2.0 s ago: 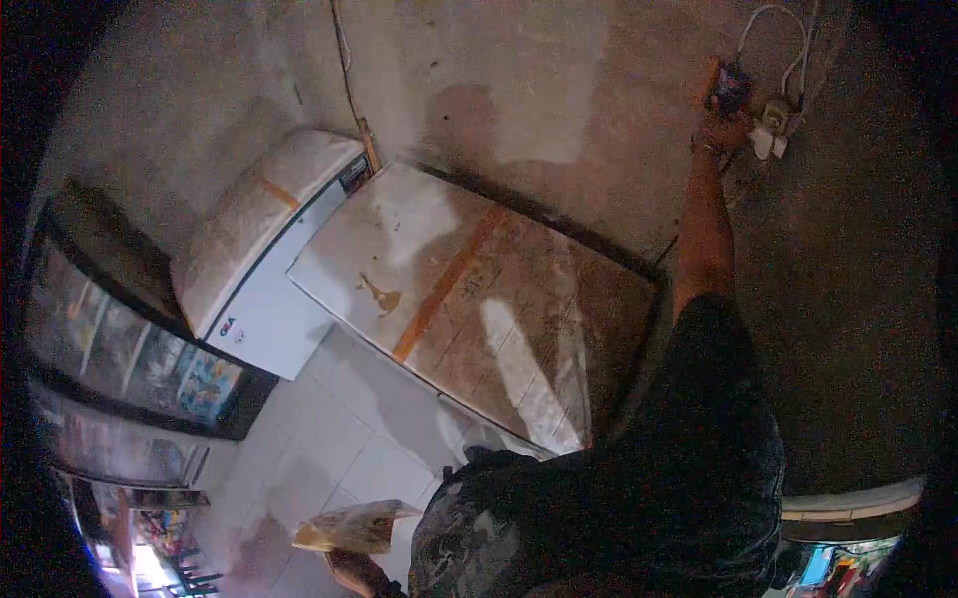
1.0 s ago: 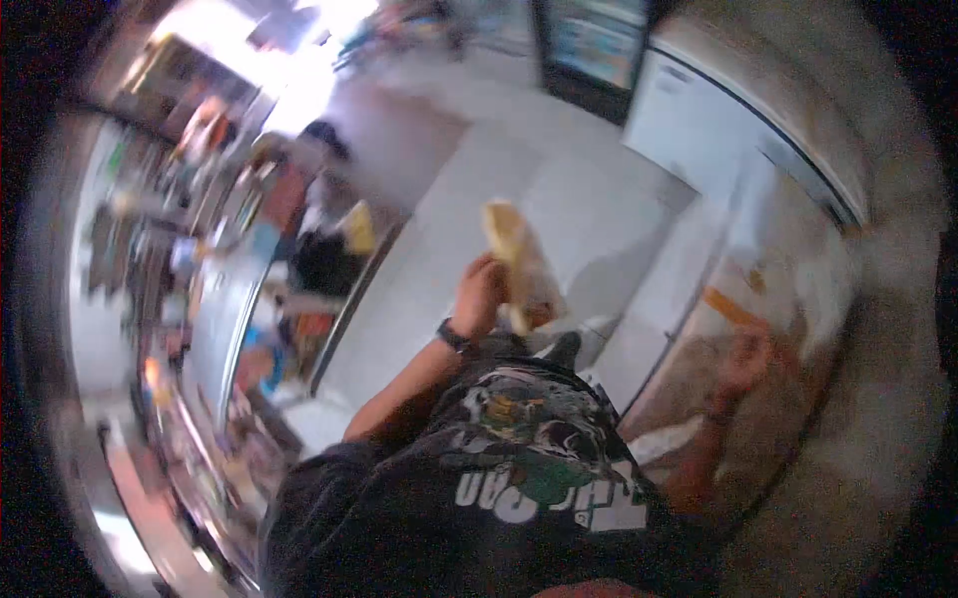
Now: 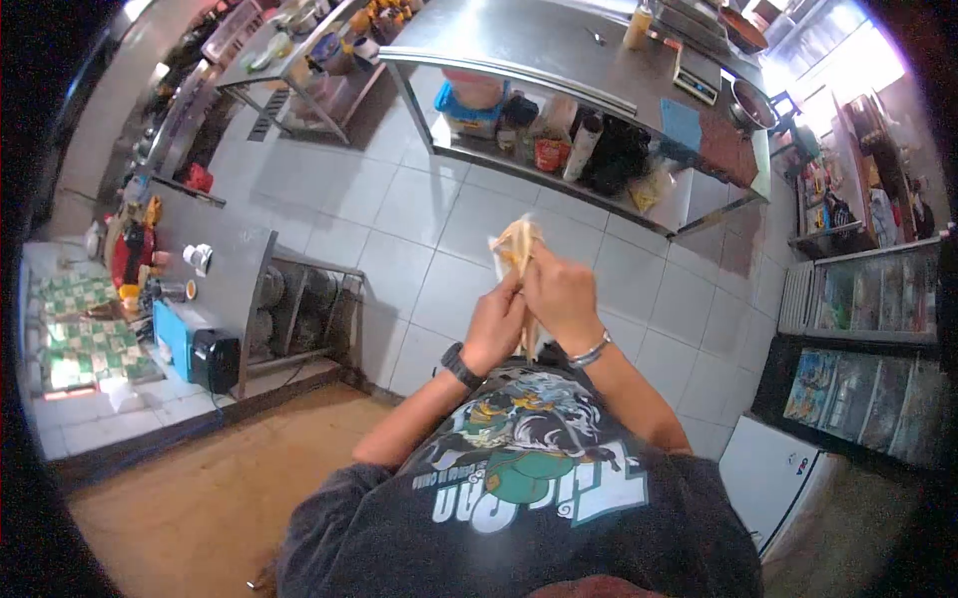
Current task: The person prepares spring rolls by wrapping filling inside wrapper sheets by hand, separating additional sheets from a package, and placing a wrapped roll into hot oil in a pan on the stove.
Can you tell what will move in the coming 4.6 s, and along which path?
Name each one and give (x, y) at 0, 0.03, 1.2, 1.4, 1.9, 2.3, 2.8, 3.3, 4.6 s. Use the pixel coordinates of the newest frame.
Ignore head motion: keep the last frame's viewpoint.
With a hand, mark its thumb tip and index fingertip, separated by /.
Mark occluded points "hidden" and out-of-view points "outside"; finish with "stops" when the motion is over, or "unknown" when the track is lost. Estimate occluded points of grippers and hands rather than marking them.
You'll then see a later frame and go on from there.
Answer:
printed plastic wrapper package: (512, 254) (502, 250) (290, 71) (279, 53) (271, 20) outside outside outside outside
thick stack of wrapper sheets: (524, 262) (512, 257) (306, 78) (291, 60) (280, 23) outside outside outside outside
left hand: (526, 292)/(531, 276) (512, 288)/(517, 272) (293, 75)/(299, 78) (280, 58)/(284, 58) (274, 22)/(277, 24) outside outside outside outside
right hand: (533, 265)/(532, 241) (518, 259)/(517, 236) (299, 66)/(298, 65) (290, 50)/(289, 48) (285, 13)/(284, 11) outside outside outside outside

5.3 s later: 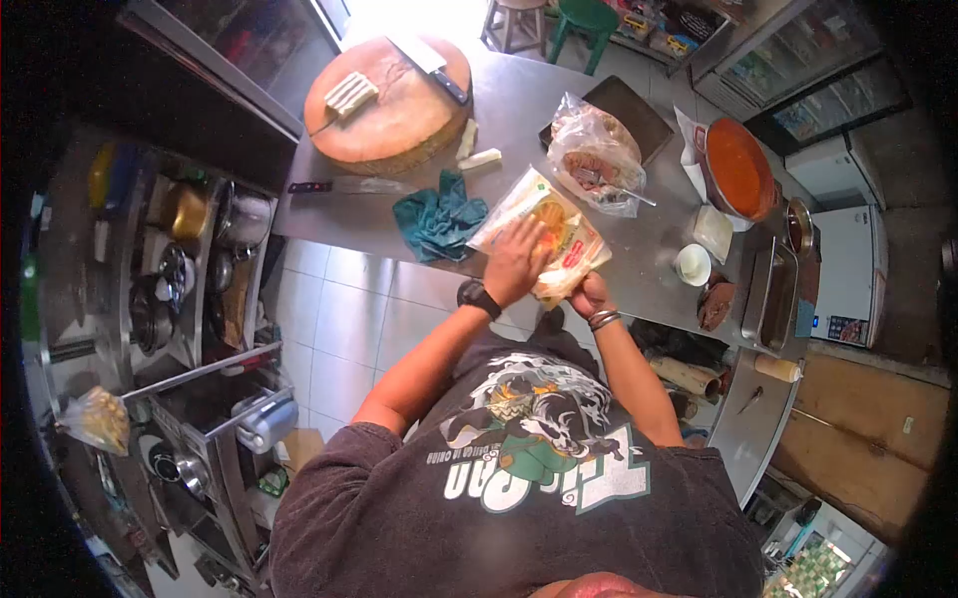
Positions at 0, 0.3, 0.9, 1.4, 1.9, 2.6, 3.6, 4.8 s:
printed plastic wrapper package: (545, 232) (549, 242) (548, 220) (550, 196) stops
thick stack of wrapper sheets: (566, 262) (569, 266) (665, 307) (538, 224) (540, 233) (535, 232) (542, 247) (514, 239)
left hand: (551, 256)/(545, 226) (530, 244)/(521, 215) (550, 239)/(535, 206) (529, 224)/(544, 221) (511, 238)/(520, 240) (525, 259)/(500, 225) (519, 259)/(505, 219) (480, 199)/(473, 208)
right hand: (576, 260)/(562, 247) (587, 269)/(570, 260) (686, 314)/(677, 294) (541, 231)/(551, 233) (522, 245)/(535, 241) (541, 263)/(551, 239) (538, 237)/(552, 222) (623, 231)/(620, 236)

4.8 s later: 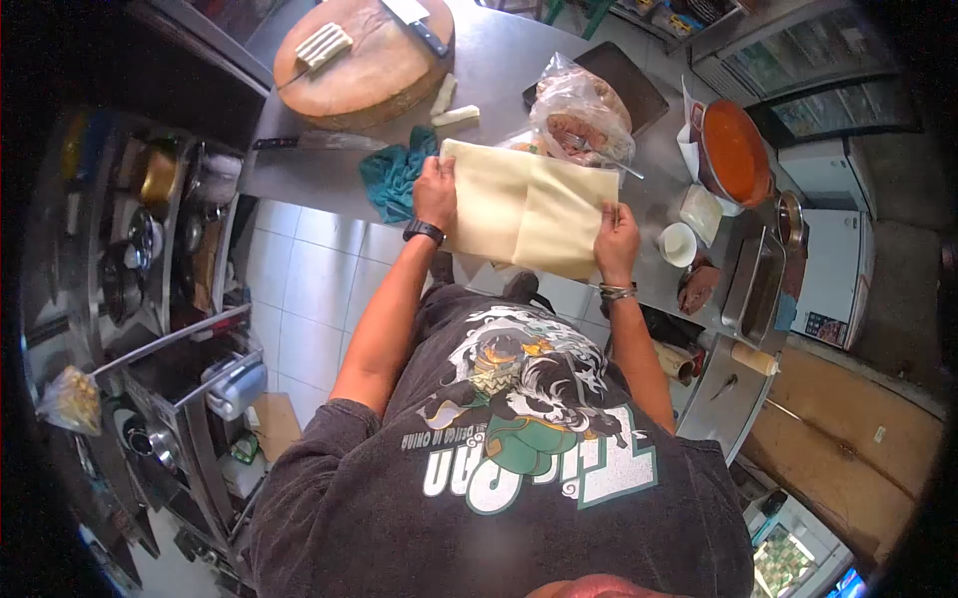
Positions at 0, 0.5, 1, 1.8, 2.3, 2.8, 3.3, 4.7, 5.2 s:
printed plastic wrapper package: (521, 147) (521, 147) (521, 147) (521, 147) (521, 147) (512, 191) (511, 191) (508, 186) (525, 212)
thick stack of wrapper sheets: (486, 202) (511, 209) (496, 201) (561, 211) (605, 272) (601, 319) (567, 305) (514, 282) (514, 303)
thin stack of wrapper sheets: (569, 218) (615, 270) (656, 327) (624, 228) stops
left hand: (452, 158)/(445, 167) (481, 153)/(468, 159) (477, 154)/(466, 148) (554, 173)/(563, 168) (589, 224)/(586, 217) (550, 250)/(548, 223) (552, 232)/(569, 217) (533, 233)/(577, 222) (518, 279)/(567, 282)
right hand: (607, 202)/(603, 207) (668, 267)/(663, 270) (691, 310)/(684, 308) (575, 239)/(546, 235) (650, 265)/(625, 249) (641, 329)/(627, 309) (595, 323)/(586, 300) (531, 274)/(532, 253) (546, 273)/(534, 251)

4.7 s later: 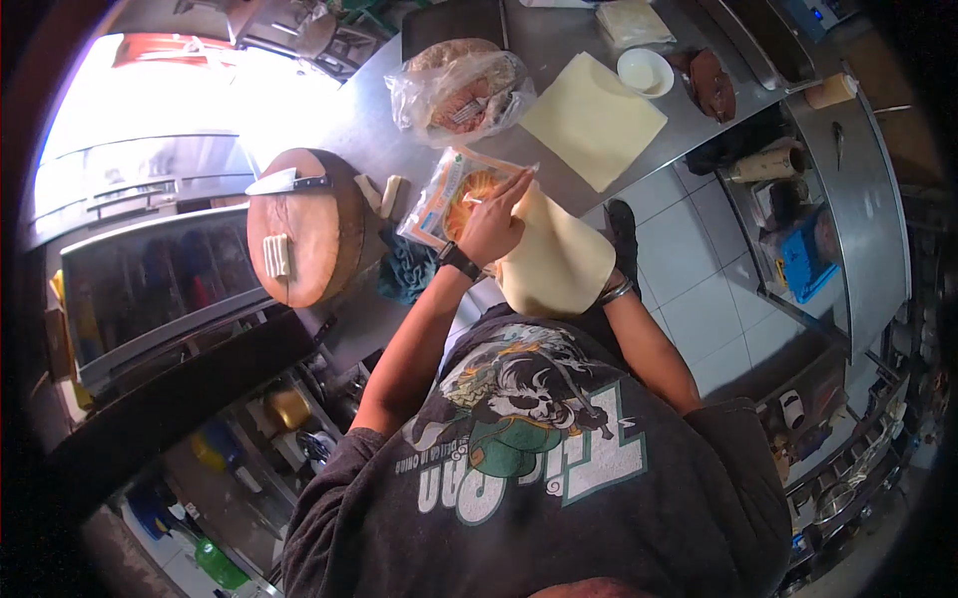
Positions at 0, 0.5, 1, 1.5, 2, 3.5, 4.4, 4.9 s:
printed plastic wrapper package: (467, 200) (489, 209) (492, 183) (490, 191) (495, 206) (534, 256) hidden hidden
thick stack of wrapper sheets: (557, 257) (572, 273) (556, 244) (542, 240) (531, 234) hidden hidden hidden
thin stack of wrapper sheets: (593, 120) (593, 120) (593, 120) (593, 120) (593, 120) (593, 120) (576, 116) (504, 181)
left hand: (510, 219)/(529, 171) (530, 271)/(570, 231) (503, 262)/(469, 229) (501, 248)/(485, 241) (501, 274)/(492, 275) (521, 257)/(519, 245) (527, 284)/(532, 280) (486, 221)/(478, 204)
right hand: (560, 239)/(549, 218) (569, 226)/(548, 217) (570, 198)/(537, 195) (575, 200)/(539, 196) (544, 244)/(542, 221) (629, 300)/(637, 288) (574, 172)/(570, 164) (492, 201)/(485, 202)

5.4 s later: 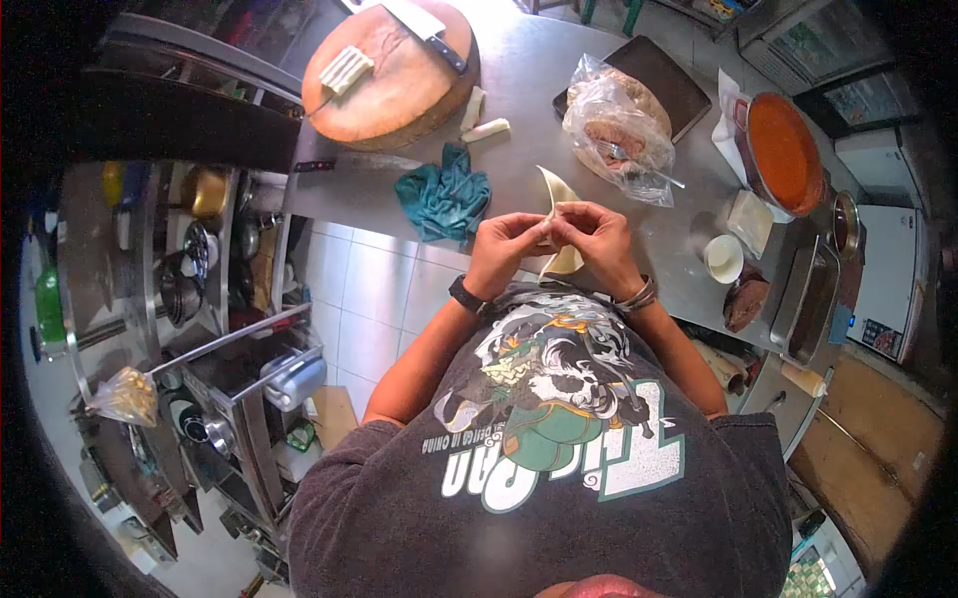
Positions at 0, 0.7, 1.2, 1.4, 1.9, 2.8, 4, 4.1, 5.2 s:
thin stack of wrapper sheets: (560, 217) (532, 228) (529, 238) (530, 239) (536, 245) (520, 219) (521, 228) (519, 226) (531, 249)
single wrapper sheet: hidden hidden hidden hidden hidden (480, 213) hidden hidden (498, 248)
left hand: (545, 227)/(552, 221) (531, 240)/(541, 241) (531, 251)/(537, 251) (532, 254)/(537, 249) (532, 248)/(535, 236) (463, 196)/(468, 194) (543, 241)/(529, 224) (546, 238)/(526, 218) (499, 221)/(497, 218)
right hand: (557, 223)/(556, 210) (546, 253)/(547, 235) (551, 261)/(543, 249) (554, 256)/(543, 242) (554, 235)/(555, 219) (551, 204)/(548, 205) (545, 226)/(550, 219) stops

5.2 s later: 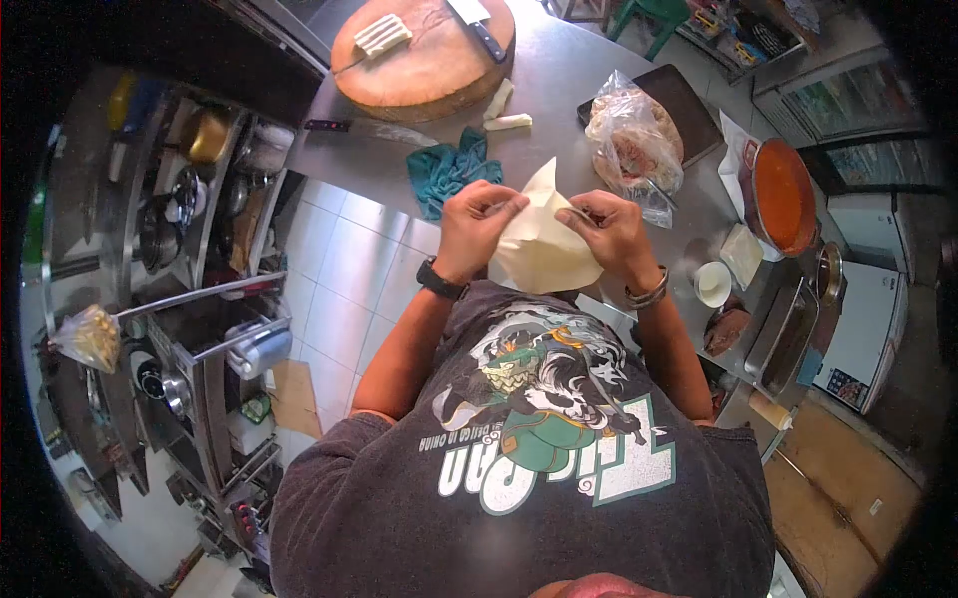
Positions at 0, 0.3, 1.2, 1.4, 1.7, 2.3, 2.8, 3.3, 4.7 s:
thin stack of wrapper sheets: (545, 239) (550, 237) (553, 218) (563, 204) (584, 221) (568, 229) (581, 235) (518, 219) (603, 254)
single wrapper sheet: (516, 232) (523, 223) (509, 193) (483, 189) (446, 208) (378, 202) (419, 174) (471, 143) (508, 180)
left hand: (523, 205)/(520, 202) (528, 204)/(526, 197) (496, 173)/(496, 170) (451, 163)/(457, 163) (373, 166)/(381, 170) (300, 158)/(315, 155) (508, 125)/(519, 129) (606, 223)/(613, 218) (520, 125)/(512, 107)
right hand: (563, 219)/(568, 211) (570, 218)/(570, 209) (579, 196)/(580, 200) (605, 190)/(599, 196) (653, 183)/(636, 193) (664, 198)/(644, 204) (604, 197)/(606, 192) (583, 194)/(551, 184) (635, 281)/(652, 276)

